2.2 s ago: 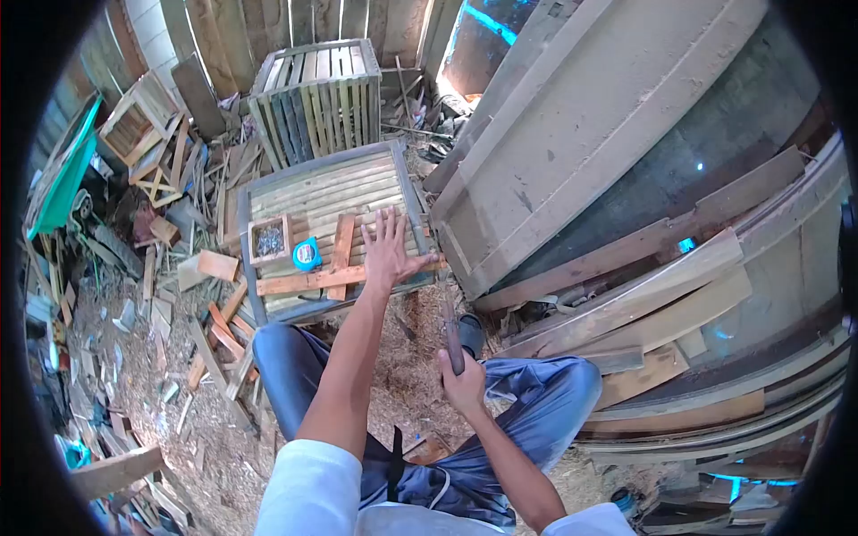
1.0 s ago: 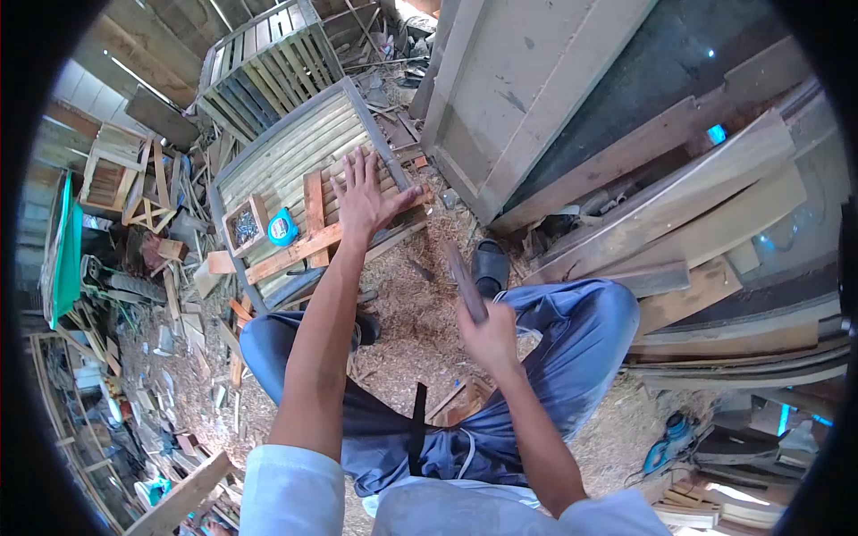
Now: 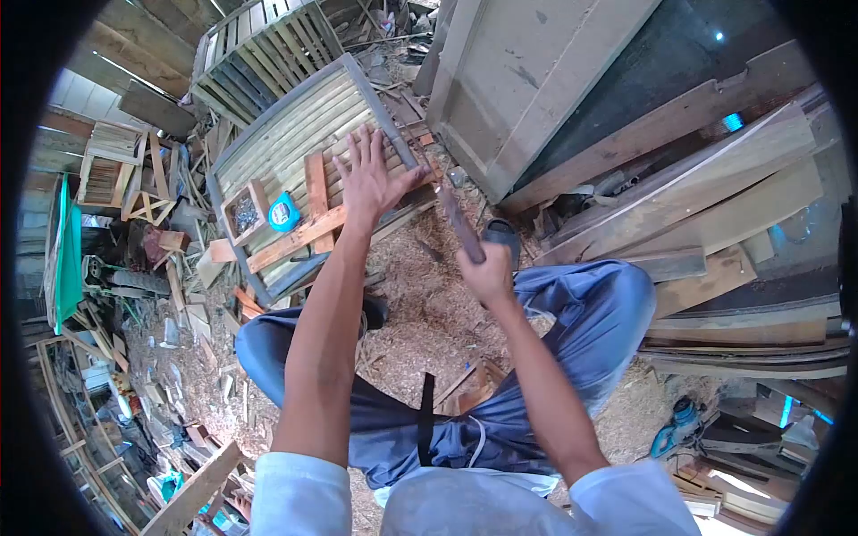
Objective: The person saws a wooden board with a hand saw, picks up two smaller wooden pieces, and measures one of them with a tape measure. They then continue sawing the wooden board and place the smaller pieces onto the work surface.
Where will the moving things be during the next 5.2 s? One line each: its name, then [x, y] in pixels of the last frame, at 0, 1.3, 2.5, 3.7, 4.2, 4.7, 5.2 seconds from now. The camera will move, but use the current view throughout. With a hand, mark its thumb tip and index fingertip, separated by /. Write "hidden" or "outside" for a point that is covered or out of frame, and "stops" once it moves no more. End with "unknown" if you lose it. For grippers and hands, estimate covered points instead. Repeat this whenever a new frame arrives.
hand saw: [448, 204] [457, 223] [474, 252] [476, 248] [465, 235] [446, 199] [440, 186]
right hand: [462, 255]/[470, 264] [460, 265]/[470, 275] [476, 299]/[486, 311] [484, 303]/[492, 318] [473, 289]/[484, 303] [456, 256]/[468, 269] [451, 244]/[462, 258]

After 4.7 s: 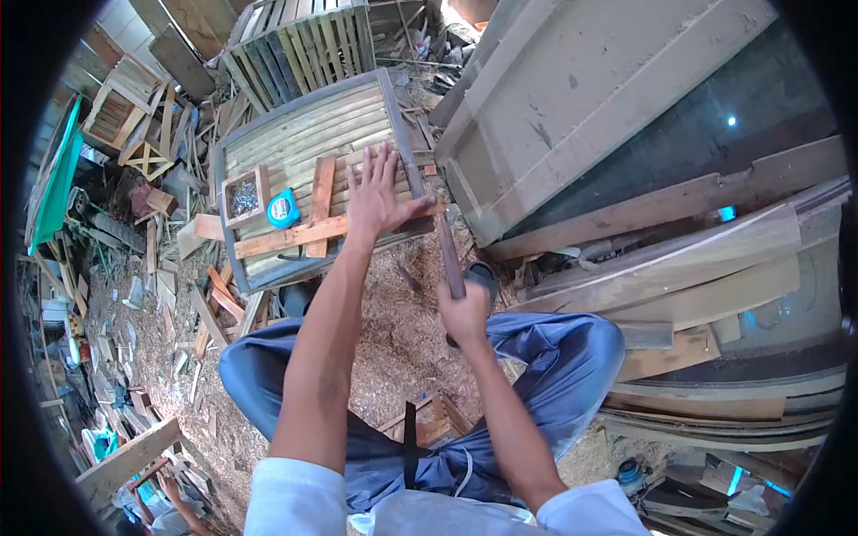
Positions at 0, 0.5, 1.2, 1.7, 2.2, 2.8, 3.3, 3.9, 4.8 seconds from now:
hand saw: [445, 234] [443, 221] [458, 283] [453, 253] [445, 225] [459, 289] [465, 279] [444, 213] [446, 233]
right hand: [443, 291]/[452, 305] [440, 278]/[447, 293] [453, 338]/[459, 353] [448, 299]/[454, 315] [446, 286]/[451, 300] [458, 342]/[463, 352] [466, 342]/[469, 355] [444, 274]/[452, 291] [444, 278]/[451, 293]

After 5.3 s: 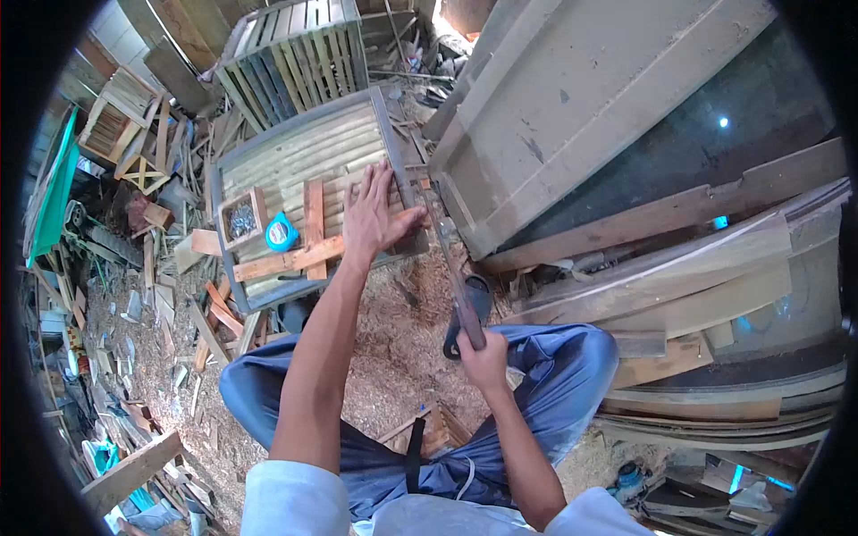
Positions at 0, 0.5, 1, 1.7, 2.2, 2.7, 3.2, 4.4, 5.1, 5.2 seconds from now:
hand saw: [456, 281] [457, 297] [451, 300] [478, 278] [475, 285] [478, 279] [438, 261] [438, 290] [434, 272] [438, 292]
long orange wooden board: [354, 241] [352, 241] [360, 226] [357, 227] stops
left hand: [422, 211]/[386, 167] [418, 232]/[404, 207] [417, 233]/[418, 209] [415, 234]/[412, 210] [411, 233]/[412, 208] [415, 234]/[410, 209] [412, 188]/[382, 158] [405, 188]/[382, 159] stops
right hand: [461, 336]/[465, 348] [460, 349]/[463, 355] [450, 350]/[451, 366] [489, 333]/[492, 350] [488, 335]/[483, 358] [475, 328]/[478, 342] [440, 310]/[435, 336] [438, 322]/[433, 340] [436, 318]/[437, 342] [440, 328]/[441, 352]

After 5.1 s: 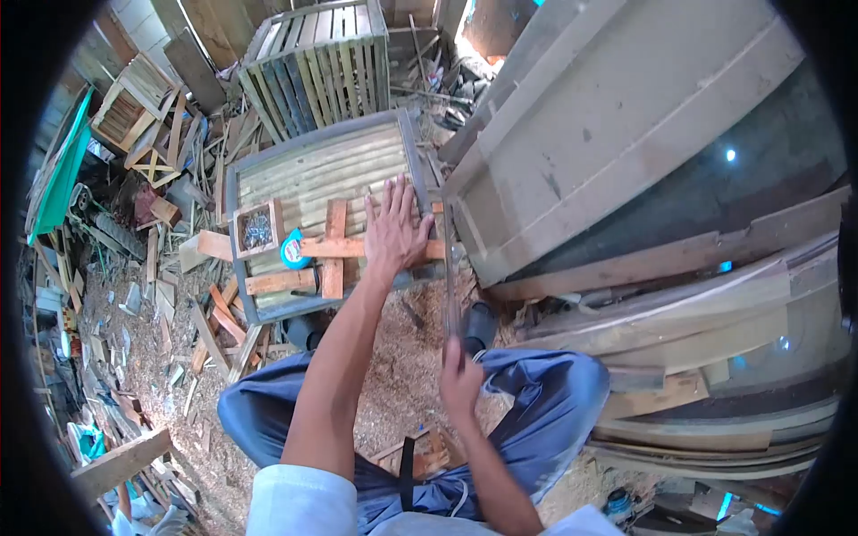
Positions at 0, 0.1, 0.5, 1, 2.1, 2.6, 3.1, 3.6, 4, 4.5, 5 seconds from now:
hand saw: [452, 301] [454, 321] [455, 323] [453, 281] [454, 297] [452, 268] [454, 305] [458, 324] [456, 325] [453, 256] [452, 284]
right hand: [452, 347]/[449, 370] [454, 357]/[451, 379] [460, 356]/[450, 373] [453, 325]/[450, 349] [456, 342]/[448, 363] [453, 308]/[447, 336] [459, 347]/[451, 372] [460, 364]/[454, 391] [459, 361]/[451, 382] [455, 295]/[450, 325] [450, 321]/[447, 347]

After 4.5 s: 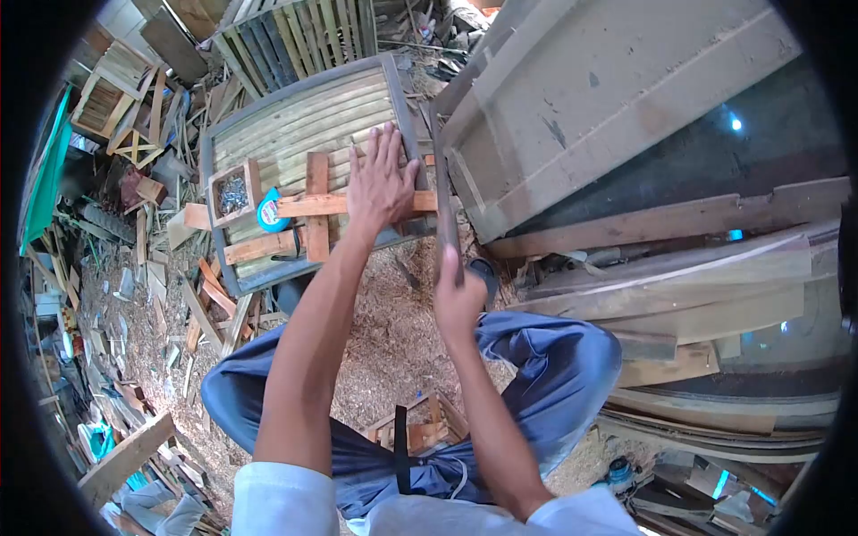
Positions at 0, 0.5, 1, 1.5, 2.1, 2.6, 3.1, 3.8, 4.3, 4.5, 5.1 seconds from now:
hand saw: [445, 208] [445, 239] [446, 288] [443, 199] [445, 284] [442, 211] [447, 290] [447, 272] [448, 280] [444, 251] [443, 210]
right hand: [449, 252]/[445, 286] [444, 282]/[442, 311] [448, 316]/[443, 331] [444, 260]/[442, 290] [444, 315]/[440, 341] [442, 270]/[443, 303] [451, 322]/[448, 347] [447, 320]/[444, 344] [449, 325]/[448, 348] [446, 302]/[443, 325] [447, 255]/[441, 288]

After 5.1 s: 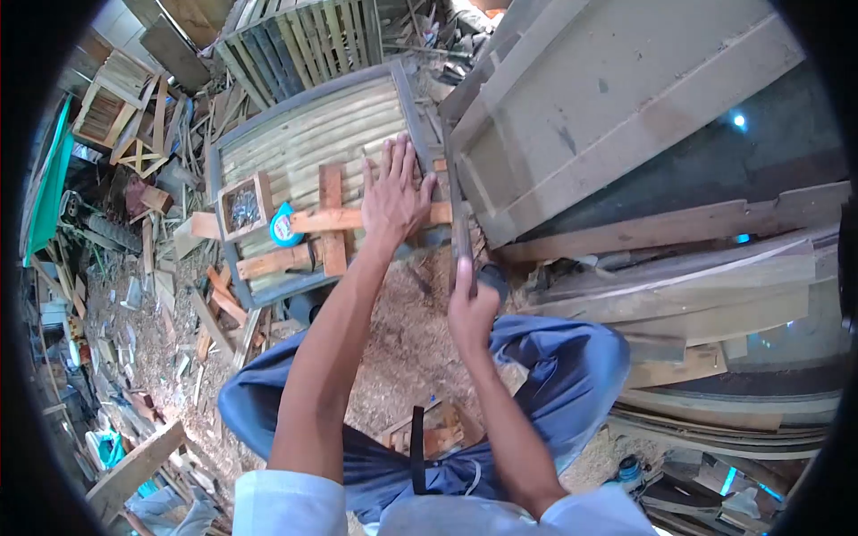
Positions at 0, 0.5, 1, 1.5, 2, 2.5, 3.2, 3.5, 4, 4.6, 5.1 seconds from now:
hand saw: [459, 221] [465, 298] [470, 274] [482, 284] [502, 281] [470, 231] [463, 214] [461, 209] [473, 238] [478, 231] [504, 277]
long orange wooden board: [369, 217] [368, 218] [370, 218] [370, 225] [373, 230] [373, 229] [373, 231] [373, 234] [376, 226] [376, 216] [377, 219]
left hand: [431, 178]/[408, 144] [431, 174]/[407, 142] [428, 168]/[407, 140] [416, 188]/[406, 147] [420, 195]/[407, 149] [421, 193]/[409, 147] [418, 195]/[408, 152] [421, 201]/[408, 153] [426, 197]/[411, 150] [425, 174]/[409, 141] [429, 173]/[411, 141]
right hand: [465, 266]/[458, 298] [468, 332]/[465, 356] [468, 322]/[460, 346] [484, 343]/[490, 358] [516, 351]/[522, 363] [477, 282]/[478, 291] [470, 269]/[476, 274] [469, 254]/[474, 269] [466, 288]/[462, 296] [474, 287]/[469, 293] [514, 351]/[514, 359]

